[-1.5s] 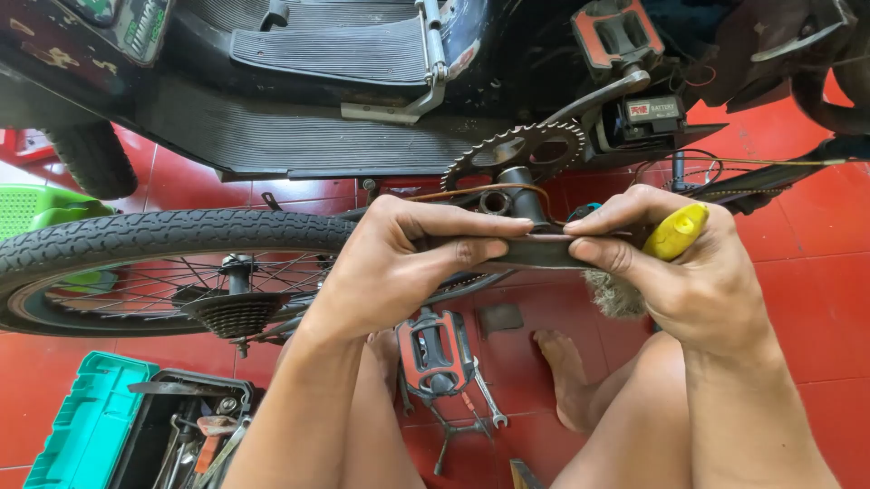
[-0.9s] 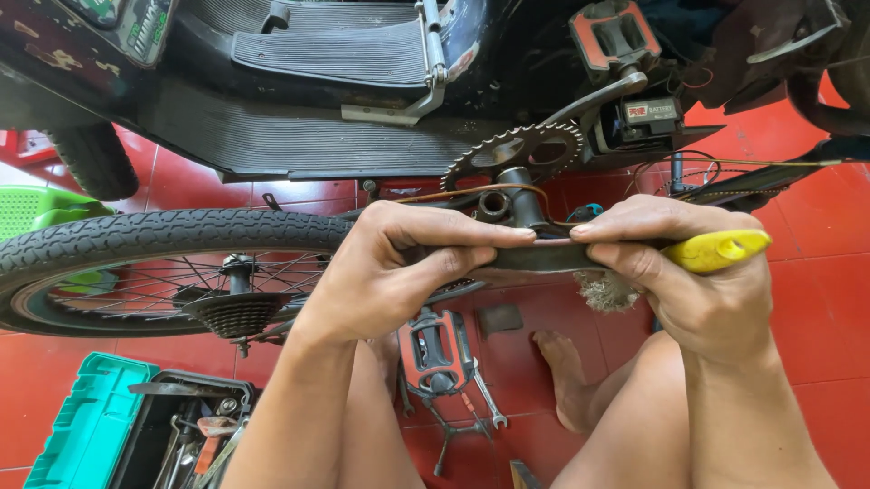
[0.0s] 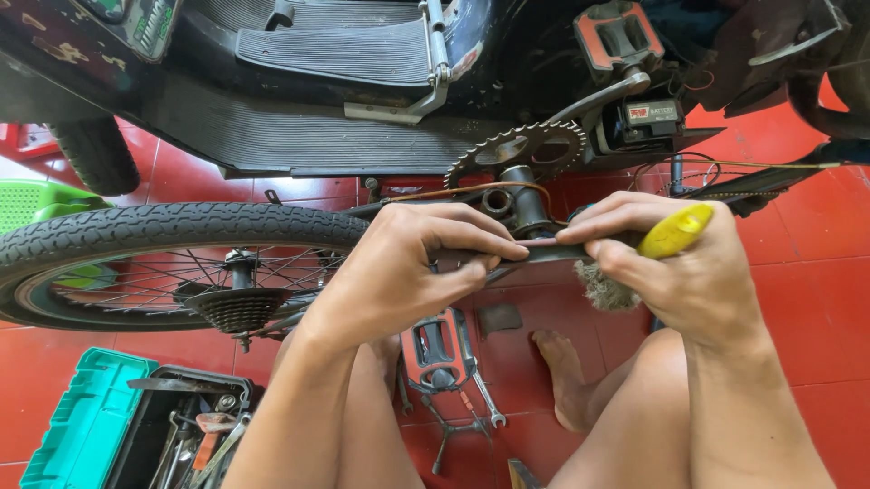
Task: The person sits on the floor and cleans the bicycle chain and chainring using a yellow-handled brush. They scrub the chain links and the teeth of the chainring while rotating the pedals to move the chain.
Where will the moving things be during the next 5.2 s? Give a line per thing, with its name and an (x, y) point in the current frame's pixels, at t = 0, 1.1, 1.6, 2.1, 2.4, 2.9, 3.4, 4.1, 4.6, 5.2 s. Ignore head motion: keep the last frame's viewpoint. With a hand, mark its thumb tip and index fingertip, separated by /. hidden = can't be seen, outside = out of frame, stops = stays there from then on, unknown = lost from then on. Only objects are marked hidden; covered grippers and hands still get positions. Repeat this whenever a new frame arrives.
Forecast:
yellow-handled brush: (650, 251) (621, 245) (614, 257) (617, 247) (631, 244) (644, 247) (637, 249) (622, 251) (604, 256) (602, 250)
folded piece of sandpaper: (541, 251) (521, 252) (524, 277) (528, 264) (526, 258) (530, 252) (530, 248) (529, 263) (523, 278) (529, 273)
left hand: (476, 276)/(524, 254) (481, 247)/(494, 241) (504, 264)/(510, 267) (493, 255)/(502, 252) (491, 253)/(502, 240) (483, 251)/(503, 235) (493, 255)/(519, 233) (506, 278)/(533, 252) (514, 258)/(516, 254) (503, 256)/(511, 259)
right hand: (598, 260)/(577, 237) (555, 266)/(557, 239) (559, 276)/(553, 264) (566, 253)/(553, 242) (561, 260)/(553, 240) (574, 259)/(569, 241) (590, 260)/(566, 248) (549, 259)/(548, 247) (547, 265)/(546, 263) (552, 251)/(560, 275)

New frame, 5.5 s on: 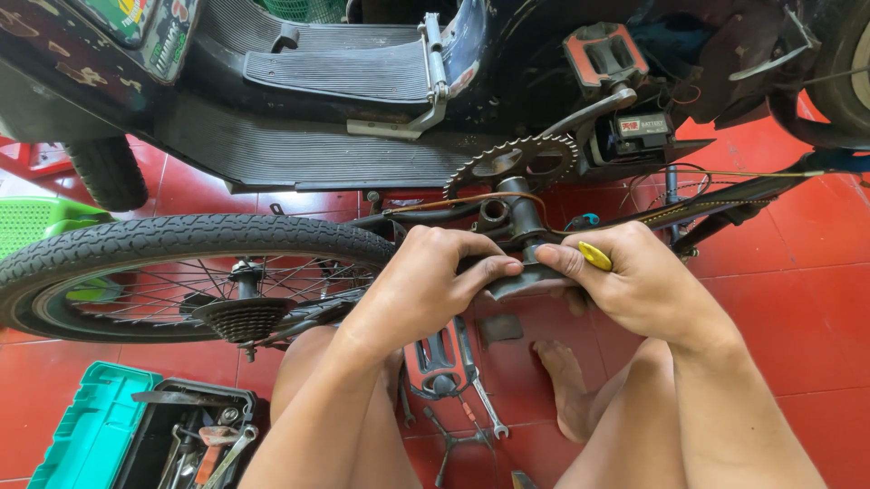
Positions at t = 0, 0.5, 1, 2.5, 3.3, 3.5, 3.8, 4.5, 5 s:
yellow-handled brush: (593, 255) (601, 254) (614, 244) (629, 250) (639, 263) (641, 262) (639, 260) (612, 248) (622, 248)
folded piece of sandpaper: (527, 280) (525, 273) (526, 254) (532, 251) (536, 259) (537, 254) (532, 248) (520, 260) (531, 260)
left hand: (502, 267)/(508, 267) (502, 259)/(506, 259) (505, 260)/(504, 244) (504, 254)/(510, 235) (499, 269)/(502, 243) (484, 260)/(496, 247) (498, 261)/(504, 245) (501, 249)/(495, 248) (498, 245)/(503, 244)
right hand: (547, 257)/(568, 297) (550, 264)/(544, 269) (548, 262)/(544, 246) (560, 253)/(556, 241) (583, 260)/(569, 242) (603, 260)/(573, 242) (568, 255)/(567, 239) (548, 255)/(542, 253) (569, 243)/(560, 248)

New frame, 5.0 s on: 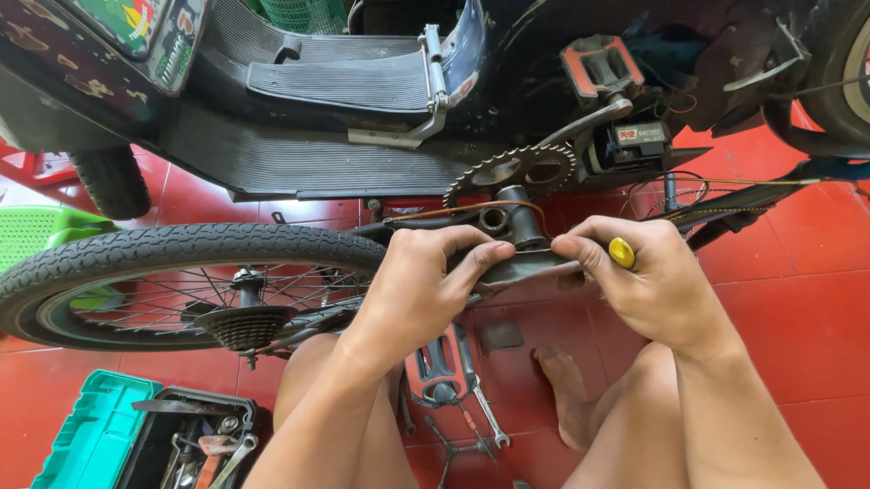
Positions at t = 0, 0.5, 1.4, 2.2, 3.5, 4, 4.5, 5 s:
yellow-handled brush: (618, 254) (628, 261) (632, 263) (628, 265) (613, 269) (608, 253) (626, 257) (625, 273)
left hand: (497, 252)/(501, 251) (492, 255)/(500, 253) (492, 270)/(497, 255) (494, 273)/(492, 264) (496, 264)/(498, 264) (504, 239)/(501, 259) (501, 260)/(507, 256) (498, 266)/(507, 248)
right hand: (566, 250)/(557, 255) (571, 261)/(559, 251) (581, 266)/(572, 250) (590, 263)/(577, 254) (552, 282)/(542, 257) (557, 251)/(553, 262) (565, 268)/(557, 258) (559, 268)/(554, 249)

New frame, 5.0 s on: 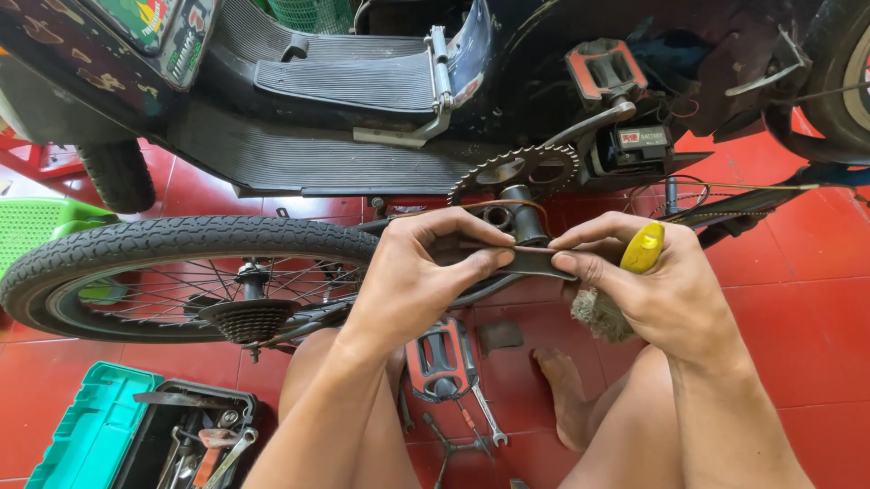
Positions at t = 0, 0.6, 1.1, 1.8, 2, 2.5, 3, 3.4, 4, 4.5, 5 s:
yellow-handled brush: (628, 272) (629, 270) (645, 268) (646, 263) (636, 261) (635, 257) (631, 259) (631, 254) (635, 251) (632, 256) (629, 257)
folded piece of sandpaper: (533, 261) (530, 262) (528, 254) (537, 249) (533, 243) (533, 229) (529, 231) (535, 233) (531, 232) (531, 232) (535, 241)
left hand: (502, 262)/(511, 245) (491, 266)/(501, 245) (484, 265)/(501, 218) (477, 258)/(502, 229) (473, 248)/(498, 225) (474, 235)/(500, 203) (470, 244)/(495, 219) (495, 242)/(499, 222) (491, 242)/(500, 202) (483, 248)/(497, 225) (490, 255)/(505, 230)
right hand: (562, 266)/(558, 247) (579, 268)/(562, 249) (588, 262)/(575, 245) (601, 249)/(599, 238) (599, 242)/(588, 228) (610, 232)/(592, 217) (581, 234)/(572, 214) (581, 237)/(576, 215) (585, 240)/(575, 211) (592, 236)/(579, 216) (580, 239)/(573, 233)

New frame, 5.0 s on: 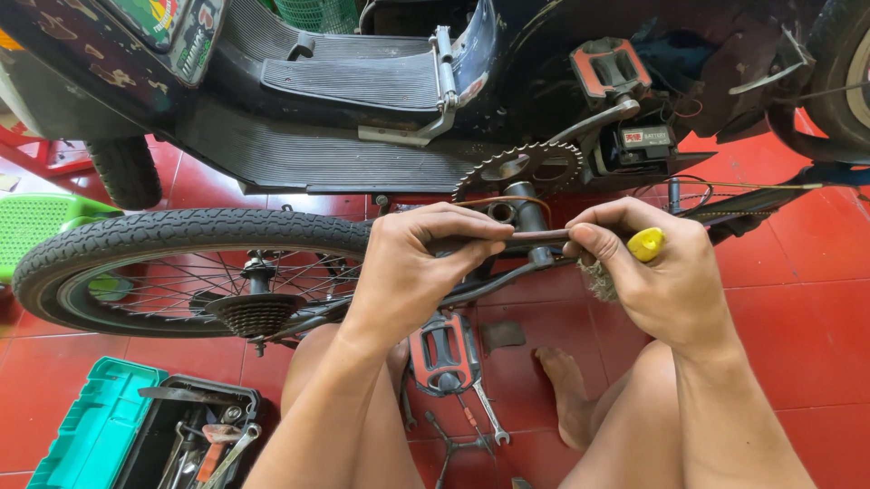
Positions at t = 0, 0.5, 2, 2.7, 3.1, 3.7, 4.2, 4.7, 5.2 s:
yellow-handled brush: (631, 254) (628, 255) (630, 249) (624, 276) (610, 298) (611, 273) (611, 193) (579, 190) (597, 176)
folded piece of sandpaper: (537, 238) (534, 239) (547, 225) (566, 209) (558, 234) (558, 228) (573, 150) (543, 132) (566, 128)
bicycle chainring with cranks and pedals: (518, 174) (518, 174) (518, 174) (518, 174) (518, 174) (518, 174) (518, 174) (542, 155) (535, 149)
left hand: (493, 251)/(508, 226) (492, 254)/(508, 232) (494, 239)/(496, 211) (525, 261)/(519, 241) (518, 272)/(517, 255) (523, 282)/(530, 263) (505, 164)/(494, 106) (507, 156)/(523, 148) (503, 159)/(522, 148)
right hand: (582, 235)/(575, 230) (572, 241)/(571, 227) (561, 246)/(564, 225) (556, 259)/(548, 236) (546, 278)/(543, 253) (561, 275)/(558, 257) (577, 179)/(575, 139) (545, 160)/(536, 112) (568, 153)/(556, 111)

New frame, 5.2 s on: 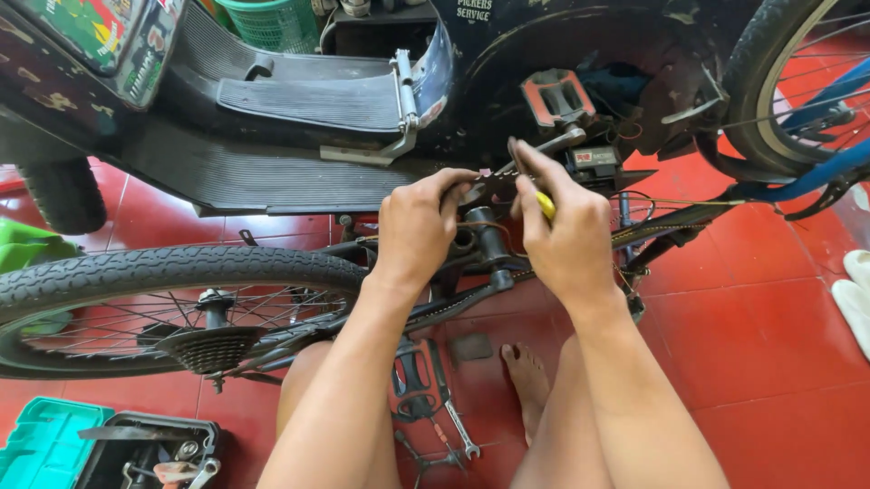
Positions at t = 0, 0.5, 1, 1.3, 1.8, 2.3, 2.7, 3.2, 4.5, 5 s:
yellow-handled brush: (548, 206) (515, 216) (527, 253) (519, 224) (504, 205) (523, 242) (569, 228) (510, 222) (515, 219) (520, 211)
folded piece of sandpaper: (518, 160) (500, 192) (485, 219) (488, 175) (501, 178) (515, 180) (526, 182) hidden (489, 176) (486, 174)
right hand: (520, 184)/(508, 145) (491, 198)/(475, 155) (506, 246)/(476, 210) (503, 207)/(481, 163) (489, 197)/(476, 151) (511, 231)/(482, 200) (539, 203)/(518, 170) (494, 204)/(475, 161) (503, 204)/(483, 164) (506, 202)/(481, 163)

